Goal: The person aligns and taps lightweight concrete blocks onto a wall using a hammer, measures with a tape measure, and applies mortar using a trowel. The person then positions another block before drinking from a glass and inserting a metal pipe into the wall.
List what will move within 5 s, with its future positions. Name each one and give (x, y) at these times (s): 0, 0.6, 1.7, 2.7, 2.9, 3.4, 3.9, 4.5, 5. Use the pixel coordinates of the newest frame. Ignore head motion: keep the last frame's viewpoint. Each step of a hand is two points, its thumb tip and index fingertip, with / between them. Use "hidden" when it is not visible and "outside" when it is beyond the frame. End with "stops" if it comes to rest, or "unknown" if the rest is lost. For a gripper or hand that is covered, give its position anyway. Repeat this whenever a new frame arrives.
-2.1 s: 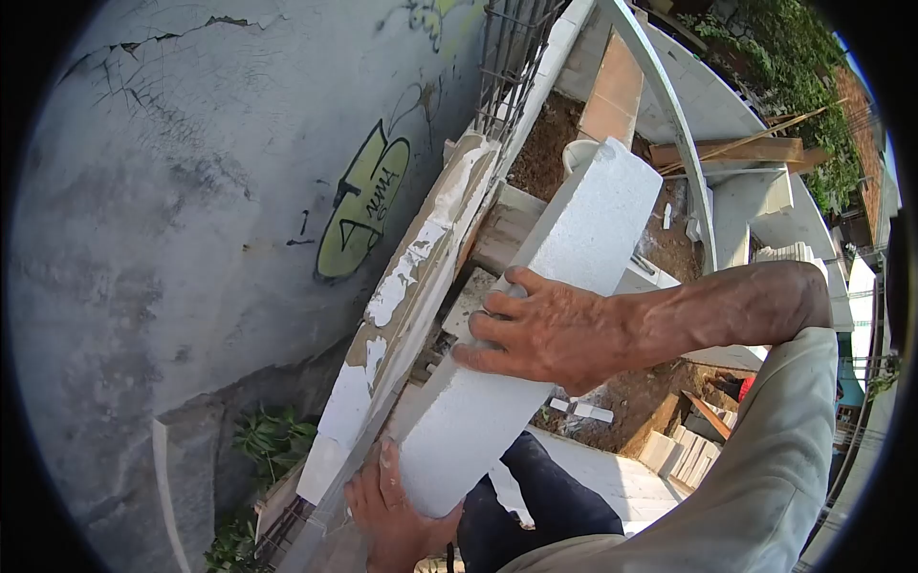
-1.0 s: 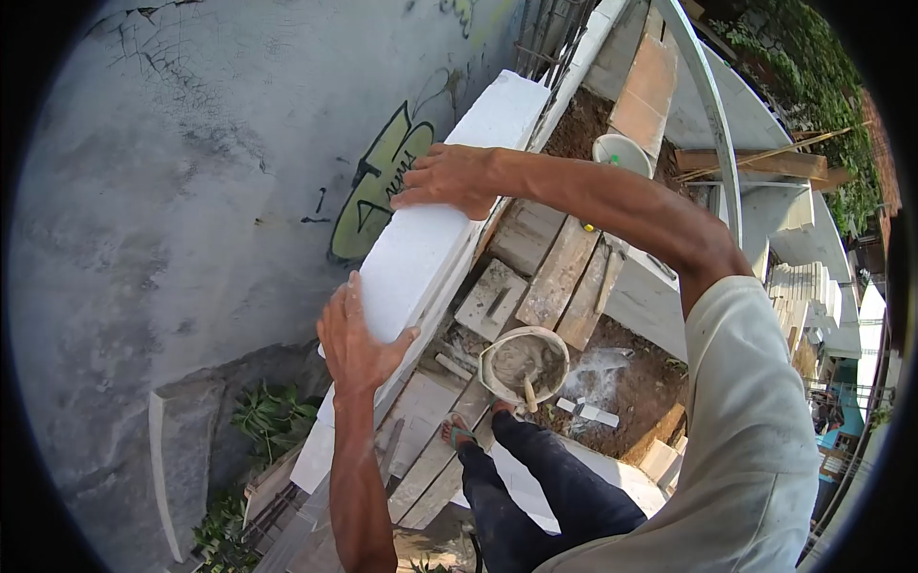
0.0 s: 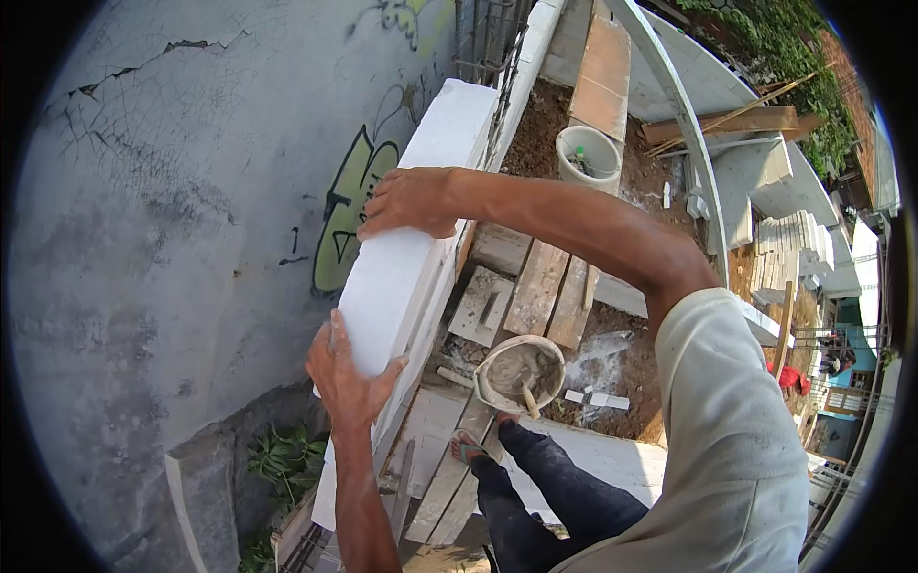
white lightweight concrete block: (409, 241) (401, 237) (405, 256) (368, 304) (395, 305) (407, 271) (398, 258) (411, 228) (407, 223)
claw hammer with wooden handle: (591, 284) (591, 284) (591, 284) (594, 269) (595, 262) (597, 303) (547, 373) (517, 142) (498, 88)
left hand: (395, 367)/(335, 313) (397, 356)/(336, 303) (400, 361)/(341, 301) (362, 350)/(317, 318) (376, 336)/(343, 307) (382, 337)/(340, 307) (372, 355)/(327, 307) (401, 317)/(372, 238) (398, 318)/(387, 237)
right hand: (438, 224)/(363, 237) (445, 216)/(363, 225) (439, 226)/(367, 231) (587, 299)/(596, 294) (586, 289)/(590, 294) (580, 344)/(585, 340) (551, 417)/(554, 398) (540, 191)/(529, 131) (531, 135)/(513, 81)

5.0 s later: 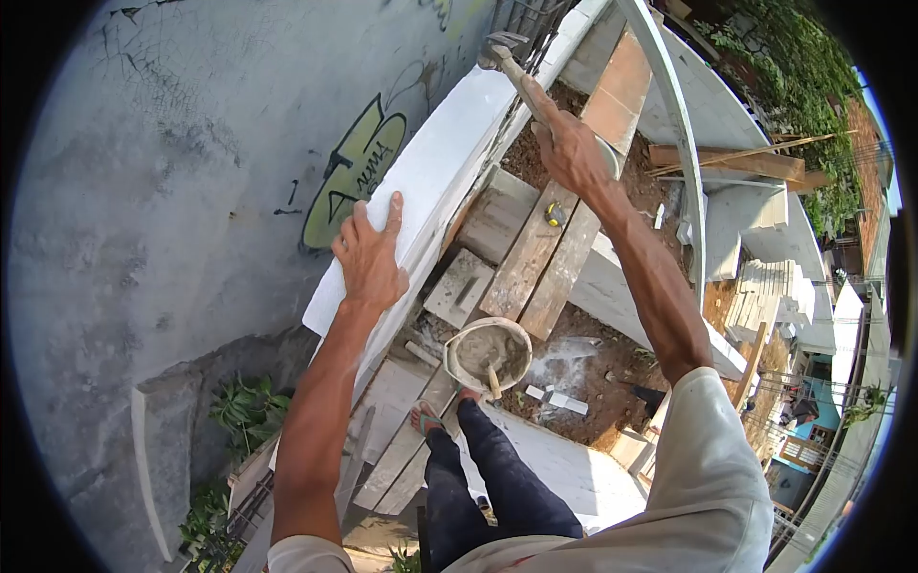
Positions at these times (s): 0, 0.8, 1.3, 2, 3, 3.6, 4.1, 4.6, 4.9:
white lightweight concrete block: (416, 186) (416, 186) (417, 189) (406, 219) (410, 214) (424, 196) (425, 190) stops
claw hammer with wooden handle: (522, 86) (516, 97) (506, 117) (445, 241) (419, 269) (432, 229) (468, 143) (479, 144) (516, 240)
left hand: (390, 270)/(396, 195) (394, 270)/(395, 195) (411, 258)/(388, 199) (349, 307)/(338, 245) (350, 301)/(335, 244) (351, 305)/(340, 241) (422, 211)/(411, 170) (428, 212)/(419, 170) (411, 202)/(396, 150)
right hand: (540, 130)/(534, 81) (540, 144)/(528, 91) (527, 160)/(514, 107) (476, 292)/(454, 248) (457, 322)/(429, 277) (470, 286)/(457, 232) (496, 215)/(505, 155) (515, 210)/(511, 153) (535, 284)/(543, 244)

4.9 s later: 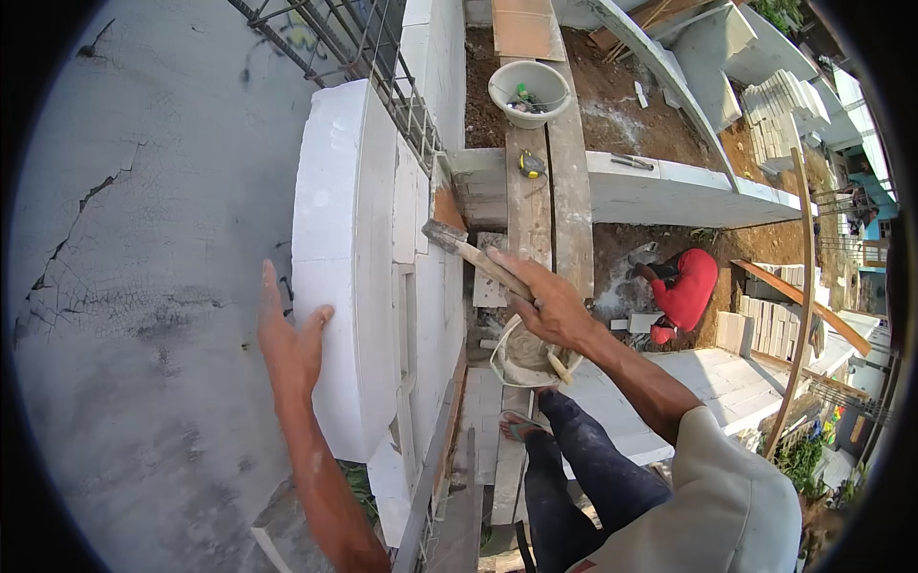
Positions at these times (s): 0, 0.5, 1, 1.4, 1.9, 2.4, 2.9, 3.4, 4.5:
white lightweight concrete block: (341, 258) (348, 322) stops
claw hammer with wooden handle: (470, 254) (536, 267) (545, 277) stops
yellow and black tape measure: (531, 165) (531, 165) (531, 165) (525, 172) (515, 441) (525, 502) (526, 513) (496, 461) (430, 459)
left hand: (317, 308)/(269, 268) (538, 480)/(519, 470) (549, 478)/(536, 477) (542, 462)/(530, 461) (479, 464)/(502, 442) (539, 501)/(516, 498) (518, 529)/(504, 515) (458, 544)/(446, 540) (391, 555)/(393, 551)
right hand: (515, 298)/(495, 250) (562, 279)/(561, 269) (534, 202)/(543, 187) (533, 184)/(535, 178) (548, 436)/(540, 435) (550, 518)/(505, 488) (536, 531)/(512, 502) (518, 453)/(482, 451) (450, 439)/(413, 443)

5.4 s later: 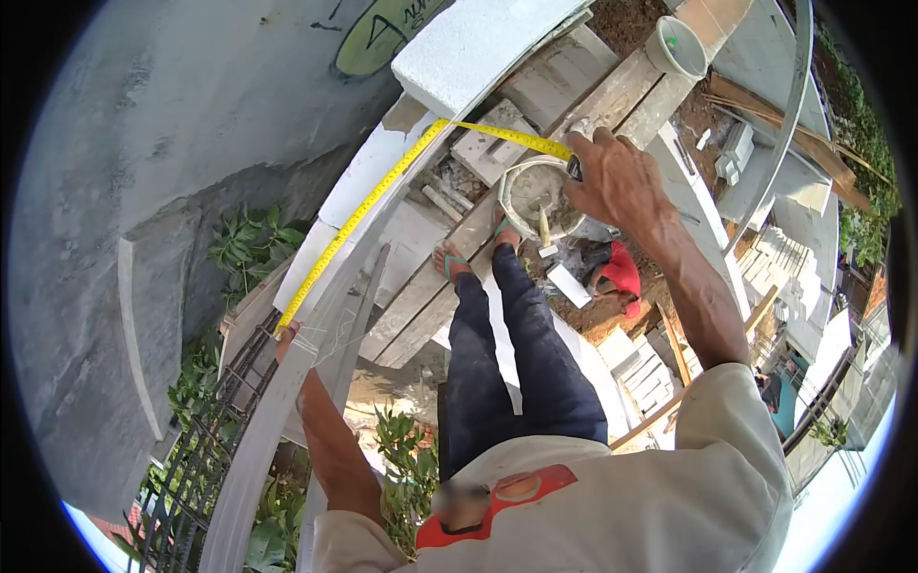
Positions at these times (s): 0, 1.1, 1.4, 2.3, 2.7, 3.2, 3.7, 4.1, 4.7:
yellow and black tape measure: (577, 162) (558, 161) (553, 159) (617, 207) (565, 194) (525, 187) (591, 203) (612, 141) (604, 124)
left hand: (284, 321)/(292, 317) (266, 330)/(276, 317) (263, 329)/(274, 314) (261, 312)/(270, 305) (254, 312)/(263, 304) (277, 344)/(284, 334) (491, 330)/(469, 322) (503, 328)/(485, 304) (502, 346)/(465, 312)
right hand: (579, 181)/(580, 151) (576, 180)/(577, 157) (574, 179)/(578, 156) (629, 221)/(616, 184) (579, 209)/(561, 189) (539, 201)/(521, 183) (590, 213)/(594, 192) (602, 141)/(621, 136) (567, 198)/(574, 197)

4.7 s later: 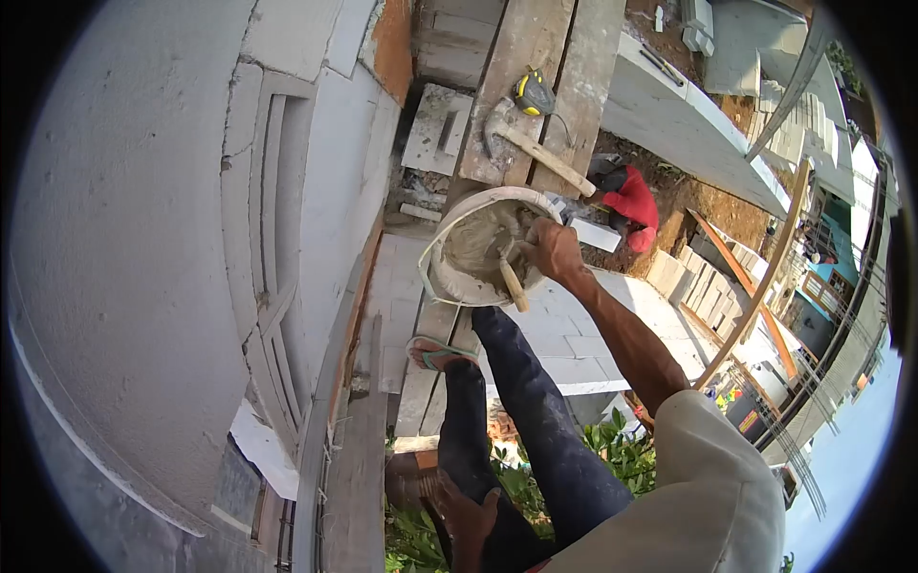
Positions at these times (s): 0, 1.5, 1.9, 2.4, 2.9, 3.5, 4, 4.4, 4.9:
mortar trowel with wooden handle: (506, 266) (283, 472) (230, 395) (392, 422) (525, 261) (530, 243) (504, 275) (501, 291) (307, 456)
left hand: (494, 493)/(440, 472) (449, 485)/(427, 476) stops
right hand: (522, 251)/(533, 239) (331, 489)/(292, 481) (301, 432)/(263, 418) (429, 444)/(413, 432) (525, 288)/(536, 289) (549, 280)/(551, 274) (528, 295)/(532, 288) (529, 323)/(529, 310) (359, 493)/(340, 480)

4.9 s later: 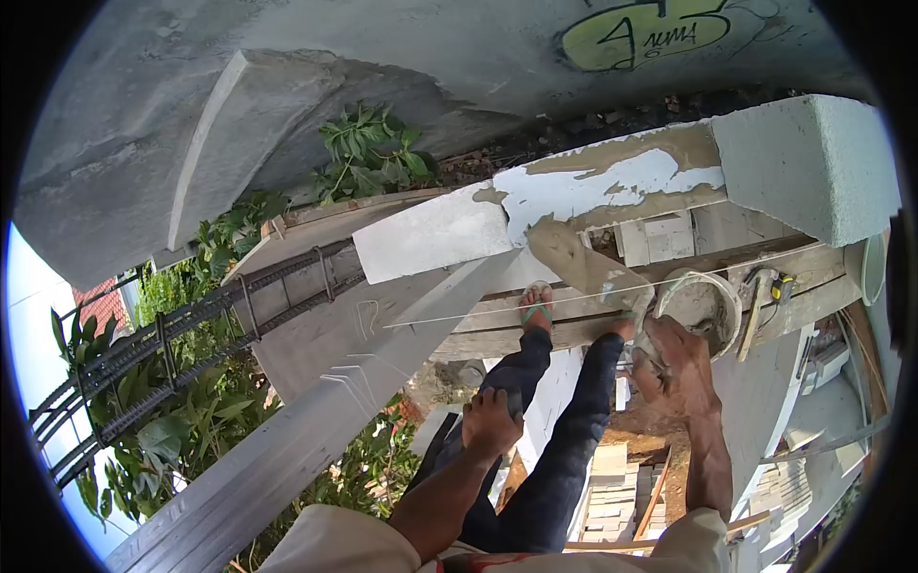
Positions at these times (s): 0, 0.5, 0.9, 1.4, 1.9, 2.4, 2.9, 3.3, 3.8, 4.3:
mortar trowel with wooden handle: (588, 266) (482, 243) (537, 227) (596, 249) (592, 297) (653, 254) (698, 342) (717, 339) (682, 339) (693, 349)
right hand: (642, 354)/(644, 326) (560, 291)/(557, 246) (627, 278)/(605, 223) (658, 310)/(652, 262) (636, 350)/(635, 314) (687, 331)/(696, 286) (686, 372)/(686, 378) (711, 347)/(707, 355) (689, 369)/(689, 368) (690, 370)/(696, 367)

